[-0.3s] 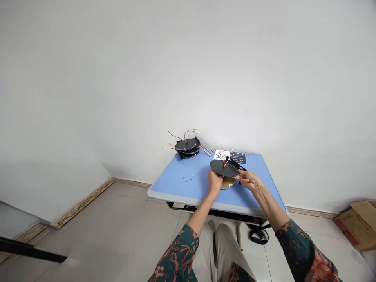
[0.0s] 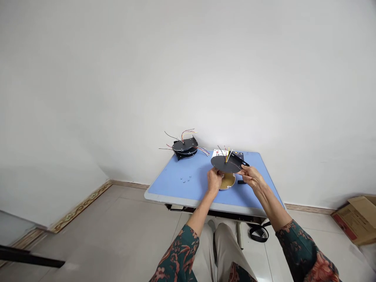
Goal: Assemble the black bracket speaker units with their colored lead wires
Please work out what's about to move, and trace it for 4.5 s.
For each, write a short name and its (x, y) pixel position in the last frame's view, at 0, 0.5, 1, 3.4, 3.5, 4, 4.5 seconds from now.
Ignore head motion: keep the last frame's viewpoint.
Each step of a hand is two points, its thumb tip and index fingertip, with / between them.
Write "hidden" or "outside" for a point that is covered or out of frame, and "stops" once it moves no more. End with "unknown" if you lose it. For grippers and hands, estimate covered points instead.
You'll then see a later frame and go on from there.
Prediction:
black round bracket plate: (227, 164) (228, 157) (247, 147) (245, 155) stops
left hand: (220, 172)/(224, 174) (225, 164)/(230, 168) (214, 160)/(215, 164) (238, 149)/(234, 147) (238, 149)/(234, 147) (217, 150)/(216, 148) (176, 148)/(175, 148)
right hand: (241, 166)/(239, 166) (243, 158)/(245, 158) (260, 154)/(262, 156) (255, 155)/(254, 160) (255, 155)/(254, 160) (261, 151)/(261, 150) (197, 140)/(198, 145)

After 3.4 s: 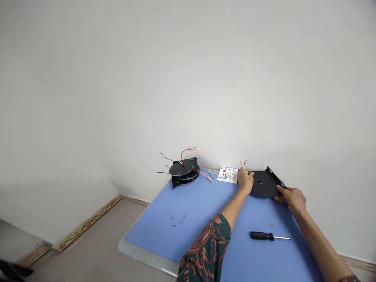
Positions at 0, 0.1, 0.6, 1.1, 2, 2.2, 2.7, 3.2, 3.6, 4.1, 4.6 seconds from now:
black-handled screwdriver: (268, 237) (268, 237) (268, 237) (268, 237) (268, 237) (268, 237) (285, 226) (254, 204) (252, 208) (253, 208) (253, 212)
black bracket speaker unit with wires: (183, 167) (183, 167) (183, 167) (184, 166) (212, 197) (222, 201) (227, 211) (227, 212) (226, 213) (226, 213) (226, 217)
left hand: (252, 173)/(247, 170) (252, 174)/(246, 170) (223, 177)/(222, 173) (173, 173)/(172, 172) (199, 205)/(197, 202) (211, 213)/(208, 210) (218, 219)/(214, 211) (217, 221)/(213, 209) (217, 224)/(214, 213) (216, 226)/(213, 214) (217, 231)/(217, 233)
right hand: (276, 185)/(276, 191) (277, 185)/(276, 192) (286, 183)/(286, 180) (197, 164)/(198, 169) (240, 207)/(240, 213) (272, 236)/(266, 226) (279, 223)/(277, 204) (251, 204)/(255, 188) (250, 207)/(253, 193) (250, 208)/(255, 195) (249, 211)/(255, 201)

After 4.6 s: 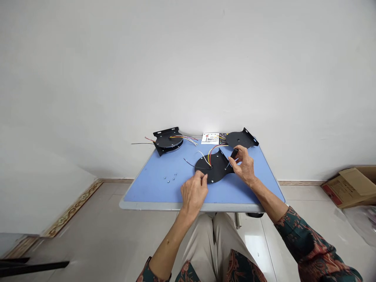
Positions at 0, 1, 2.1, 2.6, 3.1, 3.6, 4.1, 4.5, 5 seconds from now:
black-handled screwdriver: (232, 157) (231, 157) (229, 156) (227, 157) (229, 156) (229, 154) (231, 154) (244, 150) (225, 163)
left hand: (205, 176)/(206, 177) (225, 168)/(227, 168) (225, 167)/(227, 167) (227, 167)/(225, 168) (228, 167)/(227, 168) (227, 168)/(227, 168) (227, 166)/(225, 164) (227, 165)/(224, 166) (168, 176)/(171, 176)
right hand: (229, 158)/(234, 150) (227, 159)/(229, 152) (229, 153)/(228, 147) (233, 150)/(227, 146) (229, 153)/(227, 152) (231, 152)/(231, 143) (229, 154)/(228, 146) (248, 146)/(254, 138) (225, 159)/(227, 150)

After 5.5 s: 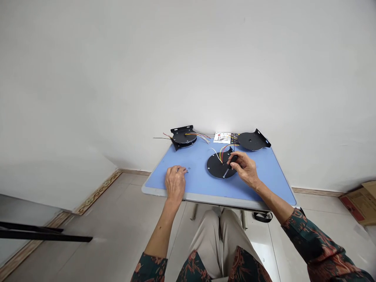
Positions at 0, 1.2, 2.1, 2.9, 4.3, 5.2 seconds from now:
left hand: (183, 169)/(186, 169) (226, 171)/(226, 174) (228, 173)/(223, 175) (229, 175)/(222, 175) (227, 175)/(227, 175) (185, 168)/(187, 170)
right hand: (231, 163)/(231, 155) (223, 162)/(222, 154) (224, 160)/(223, 156) (226, 161)/(221, 159) (227, 160)/(223, 154) (229, 156)/(229, 150)

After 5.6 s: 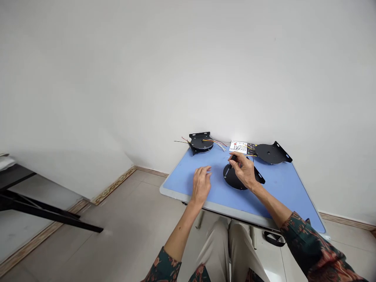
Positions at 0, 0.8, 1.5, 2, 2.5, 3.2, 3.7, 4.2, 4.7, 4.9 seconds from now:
black-handled screwdriver: (232, 163) (229, 164) (227, 163) (226, 163) (227, 163) (229, 163) (229, 161) (247, 154) (255, 159) (257, 158)
left hand: (209, 173)/(213, 168) (228, 183)/(227, 172) (228, 178)/(229, 174) (225, 173)/(227, 176) (226, 174)/(229, 176) (226, 174)/(230, 177) (226, 175)/(228, 176) (227, 175)/(229, 178) (230, 174)/(228, 174) (220, 171)/(217, 171)
right hand: (231, 159)/(229, 154) (229, 162)/(223, 158) (223, 162)/(220, 157) (225, 163)/(222, 158) (226, 164)/(223, 154) (230, 161)/(223, 154) (226, 163)/(227, 155) (249, 152)/(252, 146) (257, 156)/(260, 149) (261, 155)/(262, 150)

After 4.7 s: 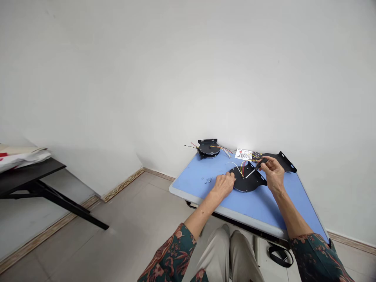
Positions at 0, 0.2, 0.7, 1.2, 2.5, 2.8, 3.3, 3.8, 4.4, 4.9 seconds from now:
black-handled screwdriver: (258, 166) (261, 166) (268, 165) (256, 160) (254, 160) (252, 157) (257, 165) stops
black bracket speaker unit with wires: (244, 178) (245, 178) (245, 178) (246, 179) (246, 179) (246, 179) (246, 190) stops
left hand: (235, 180)/(232, 180) (225, 176)/(223, 176) (203, 180)/(203, 182) (234, 174)/(236, 176) (245, 177)/(246, 175) (246, 177)/(247, 174) (244, 184)/(249, 184) (255, 178)/(254, 178) stops
right hand: (261, 163)/(264, 158) (264, 163)/(266, 158) (270, 161)/(274, 157) (257, 159)/(258, 154) (256, 159)/(254, 154) (253, 159)/(249, 152) (257, 165)/(256, 161) (258, 166)/(258, 162) (257, 165)/(256, 163) (254, 165)/(252, 160)

